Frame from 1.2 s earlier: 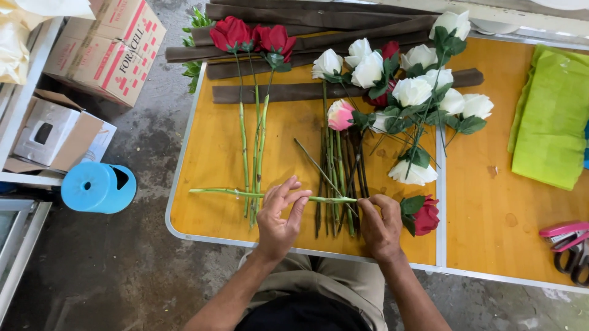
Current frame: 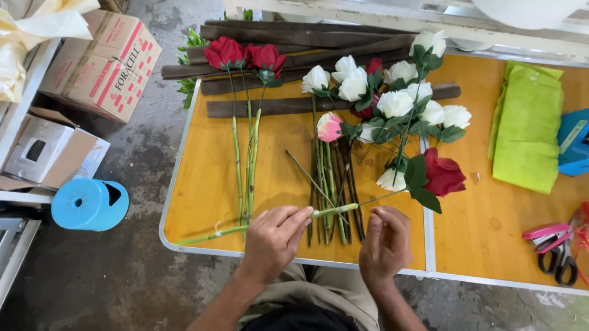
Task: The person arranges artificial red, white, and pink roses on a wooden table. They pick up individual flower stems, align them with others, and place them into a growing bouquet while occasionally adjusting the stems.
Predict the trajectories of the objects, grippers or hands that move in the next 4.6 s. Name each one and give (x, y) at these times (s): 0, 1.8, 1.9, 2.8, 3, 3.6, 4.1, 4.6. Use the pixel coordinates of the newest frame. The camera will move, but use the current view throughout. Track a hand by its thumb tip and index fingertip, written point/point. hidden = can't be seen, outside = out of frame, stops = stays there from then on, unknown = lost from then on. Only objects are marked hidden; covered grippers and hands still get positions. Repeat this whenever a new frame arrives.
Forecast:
red rose with long green stem: (329, 211) (246, 124) (251, 121) stops
red rose with short thin stem: (374, 67) (374, 67) (374, 67) (374, 67) (374, 67) (374, 67) (372, 67) outside
left hand: (310, 221)/(312, 210) (247, 136)/(240, 125) (248, 138)/(232, 122) (337, 253)/(307, 212) (336, 246)/(308, 207) (289, 201)/(268, 175) (291, 200)/(275, 175) (293, 200)/(282, 177)

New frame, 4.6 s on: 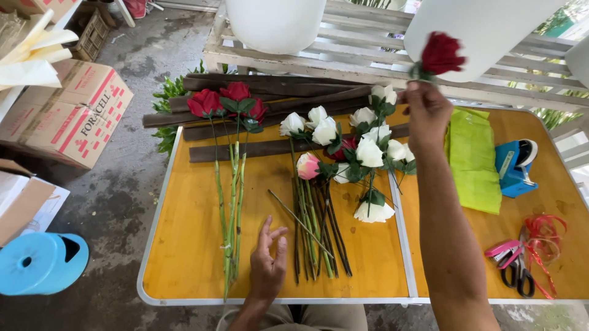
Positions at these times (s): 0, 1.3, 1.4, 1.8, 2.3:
red rose with short thin stem: (434, 61) (390, 218) stops
pink rose: (308, 166) (308, 166) (308, 166) (316, 166) (342, 159)
left hand: (283, 240)/(269, 218) (308, 219)/(312, 216) (310, 195)/(306, 177) (330, 178)/(331, 179) (348, 178)/(353, 159)
right hand: (409, 90)/(405, 91) (367, 243)/(363, 240) stops

